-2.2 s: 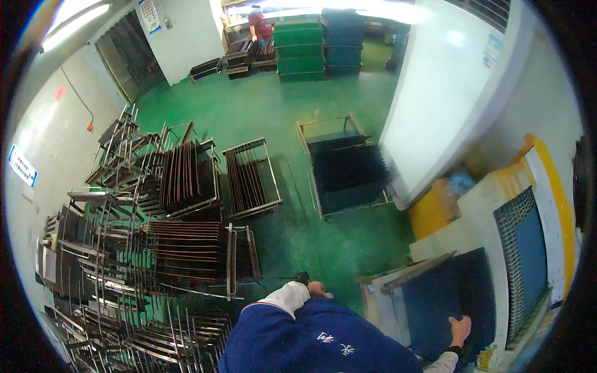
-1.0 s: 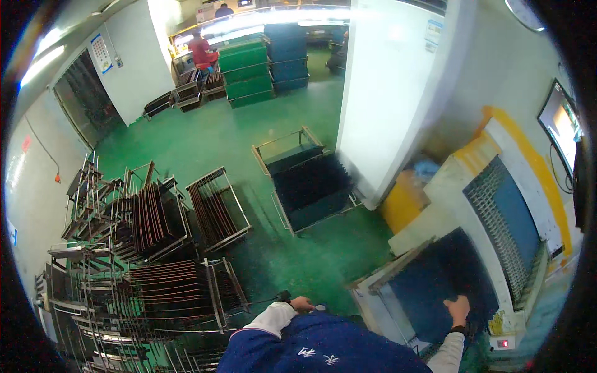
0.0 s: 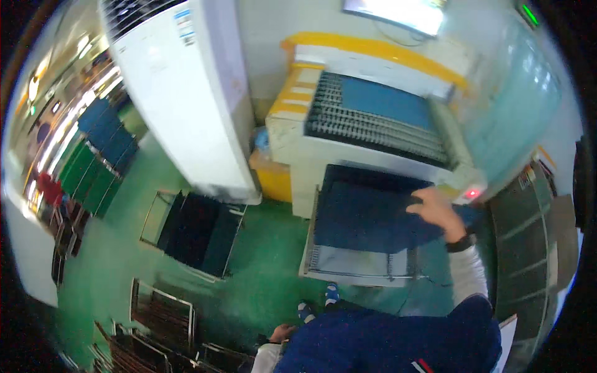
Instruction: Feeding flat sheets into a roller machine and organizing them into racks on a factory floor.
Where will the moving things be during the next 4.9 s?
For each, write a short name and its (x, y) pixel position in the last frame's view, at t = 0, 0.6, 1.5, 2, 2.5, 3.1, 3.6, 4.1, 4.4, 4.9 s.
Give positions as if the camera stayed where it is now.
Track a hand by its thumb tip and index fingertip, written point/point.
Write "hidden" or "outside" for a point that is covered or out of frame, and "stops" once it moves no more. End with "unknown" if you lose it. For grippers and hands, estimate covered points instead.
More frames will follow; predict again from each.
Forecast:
blue flat sheet: (378, 219) (402, 171) (388, 158) (388, 154) (391, 152) (391, 149) (390, 146) (392, 134) stops
left hand: (295, 330)/(294, 326) (298, 310)/(297, 311) (299, 304)/(294, 305) (298, 303)/(293, 303) (300, 304)/(295, 304) (300, 305)/(295, 305) (301, 304)/(298, 305) (301, 304)/(299, 305) (315, 291)/(312, 290) (356, 286)/(354, 282)
right hand: (410, 211)/(415, 197) (448, 208)/(444, 203) (407, 191)/(405, 193) (404, 186)/(401, 188) (402, 183)/(400, 184) (401, 179)/(399, 182) (400, 178)/(396, 180) (403, 183)/(393, 187) (397, 205)/(392, 208) (390, 230)/(391, 227)

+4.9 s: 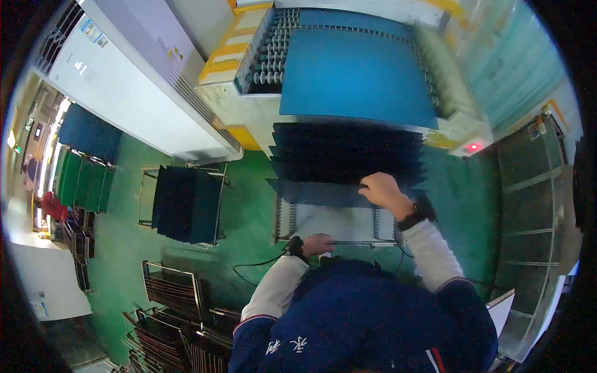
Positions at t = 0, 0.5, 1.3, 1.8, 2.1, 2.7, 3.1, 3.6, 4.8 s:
blue flat sheet: (336, 194) (337, 198) (342, 222) (344, 217) (357, 208) (345, 219) (347, 226) (335, 227) (336, 219)
slotted metal rack with dark sheets: (340, 191) (340, 194) (346, 203) (363, 195) (378, 215) (363, 223) (354, 230) (333, 222) (337, 213)
left hand: (333, 251)/(333, 244) (334, 254)/(333, 245) (328, 275)/(327, 269) (320, 278)/(319, 274) (317, 266)/(309, 264) (309, 261)/(302, 260) (296, 258)/(295, 258) (305, 267)/(307, 262) (291, 247)/(293, 244)
right hand: (362, 192)/(365, 187) (364, 202)/(368, 197) (363, 231)/(364, 228) (355, 231)/(355, 230) (352, 227)/(353, 223) (347, 222)/(348, 218) (351, 224)/(354, 220) (355, 228)/(363, 224) (353, 216)/(359, 212)

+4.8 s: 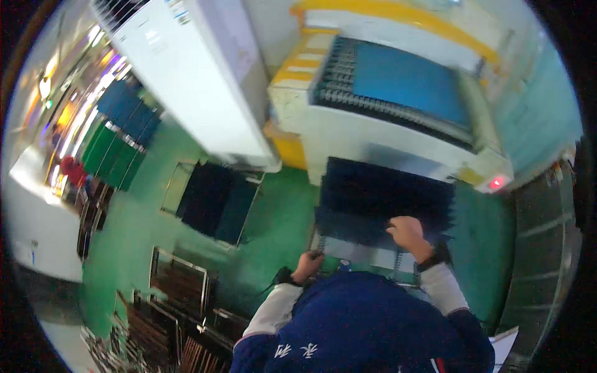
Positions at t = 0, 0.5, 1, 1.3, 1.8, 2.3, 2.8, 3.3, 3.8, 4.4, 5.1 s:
blue flat sheet: (373, 231) (400, 207) (442, 137) (427, 155) (424, 164) (418, 151) (417, 148) (418, 143) (418, 140) (417, 134) (417, 128)
slotted metal rack with dark sheets: (375, 226) (374, 230) (367, 239) (366, 239) (365, 237) (366, 236) (364, 232) (364, 230) (363, 230) stops
left hand: (321, 257)/(322, 255) (301, 253)/(302, 256) (306, 254)/(301, 254) (309, 251)/(301, 249) (308, 255)/(300, 251) stops
right hand: (390, 230)/(394, 227) (461, 220)/(469, 214) (479, 226)/(481, 212) (452, 218)/(451, 216) (427, 212)/(424, 212) (414, 202)/(407, 203) (412, 195)/(405, 196) (412, 190)/(404, 190) (411, 186)/(405, 187) (411, 179)/(406, 180) (410, 168)/(404, 170)

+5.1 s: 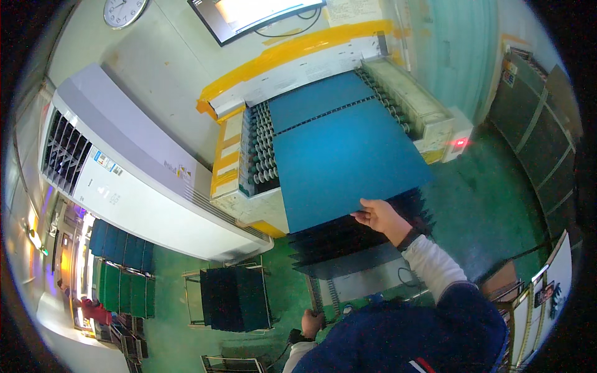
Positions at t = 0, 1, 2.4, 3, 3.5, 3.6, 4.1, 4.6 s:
blue flat sheet: (347, 161) (343, 155) (327, 145) stops
right hand: (363, 199)/(360, 203) (359, 191)/(358, 195) (358, 208)/(357, 213) (364, 258)/(359, 246) (368, 262)/(356, 248) (369, 262)/(356, 248) (367, 257)/(362, 249) (366, 252)/(370, 247)

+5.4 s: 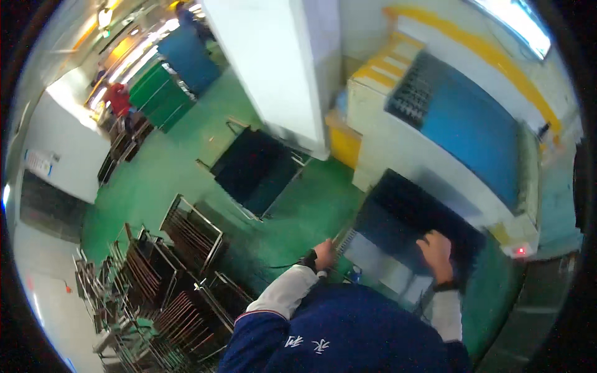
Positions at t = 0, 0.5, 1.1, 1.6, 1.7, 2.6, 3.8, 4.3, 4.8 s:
slotted metal rack with dark sheets: (403, 242) (403, 248) (401, 249) (397, 265) (395, 265) (377, 256) (377, 256) hidden hidden
left hand: (332, 252)/(329, 246) (338, 253)/(334, 239) (334, 241)/(331, 234) (321, 264)/(319, 258) (320, 264)/(318, 258) (273, 251)/(269, 252) (215, 188)/(216, 192) (203, 180)/(205, 184) (211, 177)/(214, 184)
right hand: (419, 242)/(427, 242) (427, 272)/(429, 269) (426, 299)/(432, 303) (414, 320)/(421, 323) (413, 322)/(419, 325) (410, 330)/(413, 329) (321, 229)/(326, 232) (238, 140)/(241, 145) (230, 153)/(235, 159)

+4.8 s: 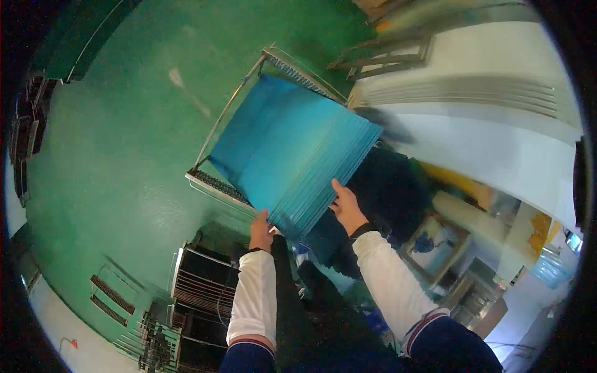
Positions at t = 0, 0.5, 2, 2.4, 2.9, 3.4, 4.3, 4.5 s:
stack of blue sheets: (294, 154) (294, 155) (266, 138) (263, 134) (263, 135) (268, 141) (277, 156) (294, 184)
left hand: (264, 210)/(266, 214) (266, 208)/(264, 209) (214, 178)/(222, 181) (211, 177)/(221, 181) (215, 178)/(223, 183) (222, 184)/(227, 190) (212, 211)/(214, 209) (204, 243)/(205, 242)
right hand: (335, 182)/(333, 184) (329, 183)/(330, 184) (362, 143)/(361, 151) (337, 85)/(341, 103) (318, 87)/(323, 94) (310, 92)/(316, 101) (346, 120)/(356, 129) (379, 159)/(385, 165)

